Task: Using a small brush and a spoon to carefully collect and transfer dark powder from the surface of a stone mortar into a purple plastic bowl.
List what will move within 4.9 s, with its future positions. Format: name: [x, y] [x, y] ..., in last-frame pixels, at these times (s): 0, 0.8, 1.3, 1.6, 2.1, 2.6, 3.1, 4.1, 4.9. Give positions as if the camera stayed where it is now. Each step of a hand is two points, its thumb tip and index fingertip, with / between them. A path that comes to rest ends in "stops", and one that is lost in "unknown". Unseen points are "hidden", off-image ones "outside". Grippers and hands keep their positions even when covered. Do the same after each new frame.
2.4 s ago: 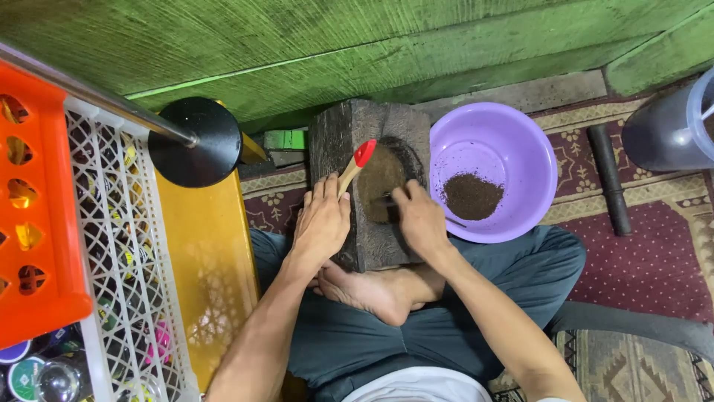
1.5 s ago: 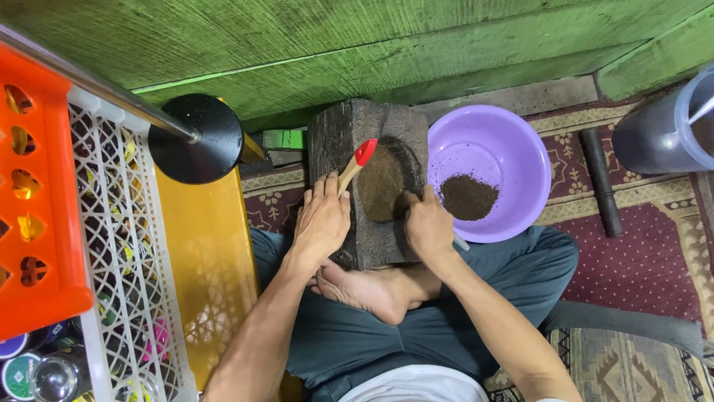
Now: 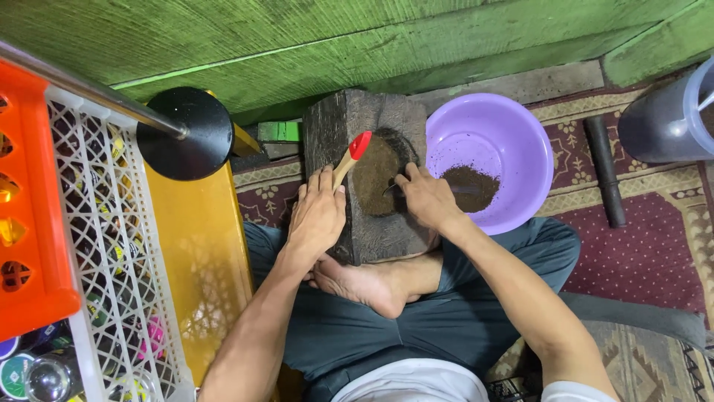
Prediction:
wooden brush with red tip: [343, 169] [340, 169] [340, 169] [324, 154] [374, 183] [437, 183] [433, 176] [341, 135] [348, 135]
metal spoon: [418, 188] [416, 201] [410, 198] [385, 203] [409, 193] [494, 208] [518, 192] [404, 174] [398, 181]
left hand: [339, 188]/[331, 170] [336, 189]/[328, 170] [337, 188]/[326, 171] [324, 178]/[325, 171] [390, 208]/[377, 180] [419, 196]/[433, 176] [420, 193]/[430, 171] [343, 137]/[350, 115] [339, 155]/[348, 124]
right hand: [412, 190]/[402, 184] [395, 204]/[390, 196] [386, 203]/[381, 195] [377, 203]/[380, 208] [401, 194]/[396, 196] [486, 203]/[483, 198] [518, 202]/[513, 188] [405, 172]/[405, 170] [372, 181]/[372, 179]

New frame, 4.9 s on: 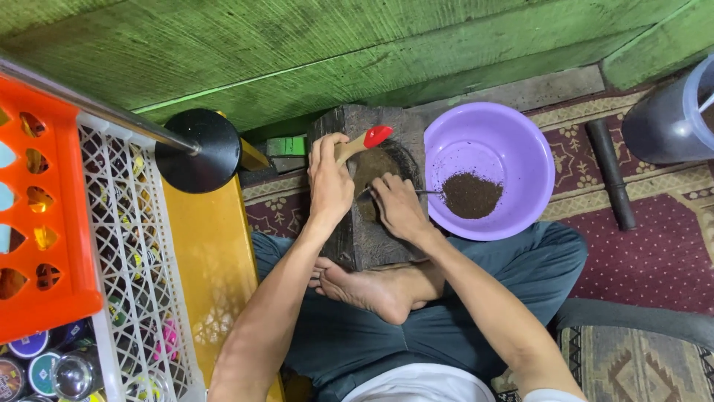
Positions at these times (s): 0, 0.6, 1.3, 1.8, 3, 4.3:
wooden brush with red tip: [348, 150] [353, 148] [331, 128] [344, 147] [441, 207] [305, 125]
metal spoon: [399, 192] [411, 173] [422, 192] [411, 202] [493, 201] [404, 174]
left hand: [341, 168]/[348, 140] [345, 171]/[351, 141] [340, 150]/[332, 131] [361, 151]/[353, 133] [429, 229]/[446, 212] [319, 151]/[306, 130]
right hand: [375, 193]/[374, 191] [390, 177]/[390, 180] [403, 200]/[391, 200] [398, 218]/[395, 210] [484, 212]/[500, 197] [403, 173]/[396, 171]

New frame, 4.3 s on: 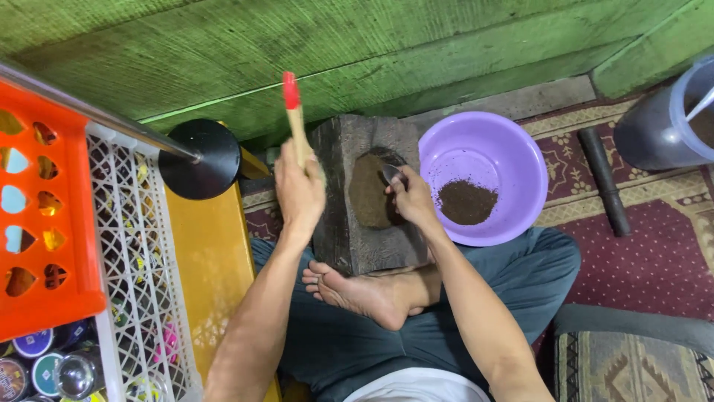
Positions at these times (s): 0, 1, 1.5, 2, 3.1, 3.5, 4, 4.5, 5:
wooden brush with red tip: [299, 136] [330, 152] stops
metal spoon: [397, 182] [368, 180] [358, 207] [360, 184] [373, 214] [367, 196] [371, 181] [375, 190] [376, 211]
left hand: [312, 161]/[300, 141] [330, 175]/[324, 157] stops
right hand: [396, 181]/[389, 179] [373, 175]/[370, 173] [353, 203]/[352, 196] [361, 178]/[360, 171] [363, 205]/[362, 204] [367, 192]/[365, 187] [372, 175]/[370, 170] [377, 186]/[375, 180] [378, 209]/[373, 205]

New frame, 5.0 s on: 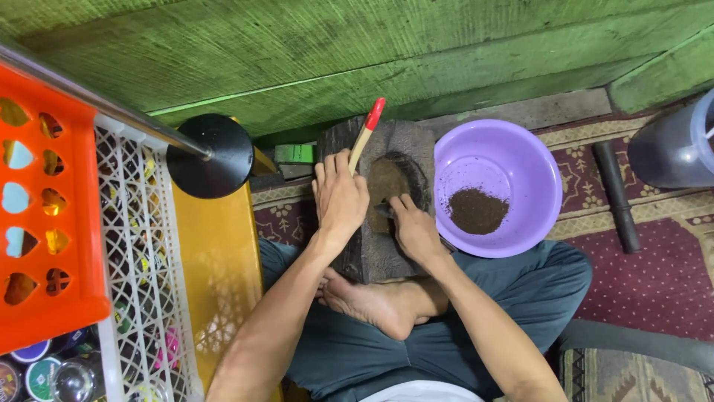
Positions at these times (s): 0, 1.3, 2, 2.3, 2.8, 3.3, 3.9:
metal spoon: [396, 216] [391, 208] [389, 204] [392, 204] [390, 194] [392, 195] [390, 221]
right hand: [398, 214]/[393, 208] [390, 203]/[383, 195] [388, 199]/[384, 196] [393, 199]/[389, 195] [391, 188]/[387, 183] [395, 189]/[394, 183] [386, 218]/[385, 216]

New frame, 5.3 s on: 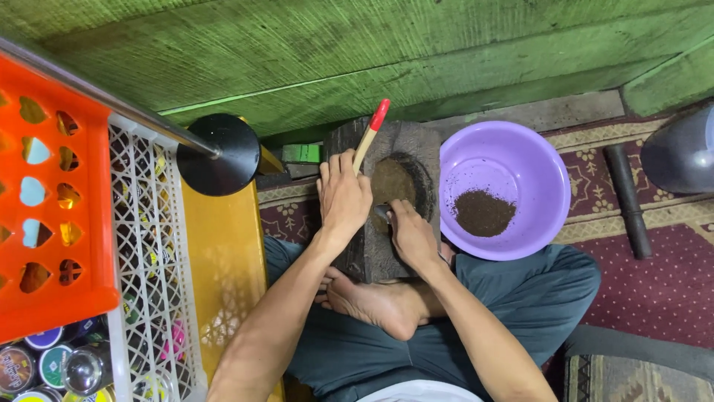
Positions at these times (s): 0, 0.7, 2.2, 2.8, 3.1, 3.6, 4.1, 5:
wooden brush with red tip: [363, 150] [361, 149] [391, 167] [433, 196] [450, 234] [378, 158] [372, 156] [371, 158]
metal spoon: [394, 218] [414, 231] [489, 224] [522, 225] [511, 216] [440, 197] [411, 183] [394, 184]
left hand: [360, 178]/[356, 155] [359, 177]/[355, 155] [395, 176]/[398, 158] [428, 201]/[440, 191] [440, 243]/[447, 239] [372, 168]/[373, 144] [372, 172]/[362, 169] [371, 175]/[360, 171]
right hand: [391, 213]/[391, 213] [396, 223]/[388, 218] [484, 203]/[485, 191] [510, 219]/[525, 211] [504, 216]/[512, 206] [439, 197]/[440, 191] [418, 187]/[419, 182] [398, 182]/[402, 179]

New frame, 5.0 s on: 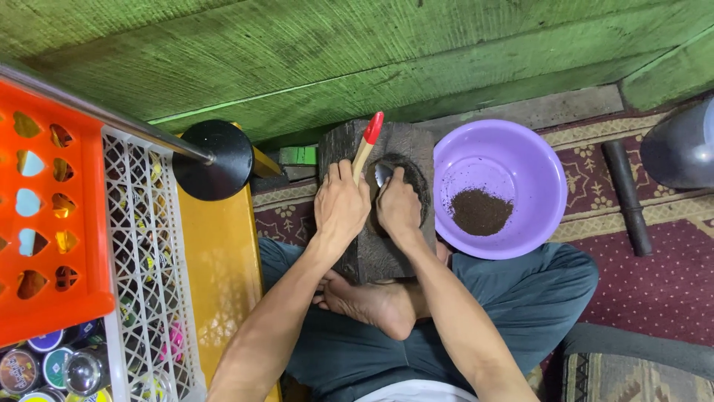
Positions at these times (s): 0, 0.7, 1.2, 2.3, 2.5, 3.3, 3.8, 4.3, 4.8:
metal spoon: [387, 184] [395, 178] [398, 182] [379, 193] [380, 208] [385, 190] [418, 185] [400, 205] [402, 202]
right hand: [390, 183]/[395, 180] [397, 185]/[406, 174] [401, 183]/[403, 180] [380, 189]/[383, 187] [382, 205]/[382, 203] [383, 184]/[384, 187] [403, 167]/[405, 169] [385, 193]/[389, 193] [390, 184]/[393, 184]

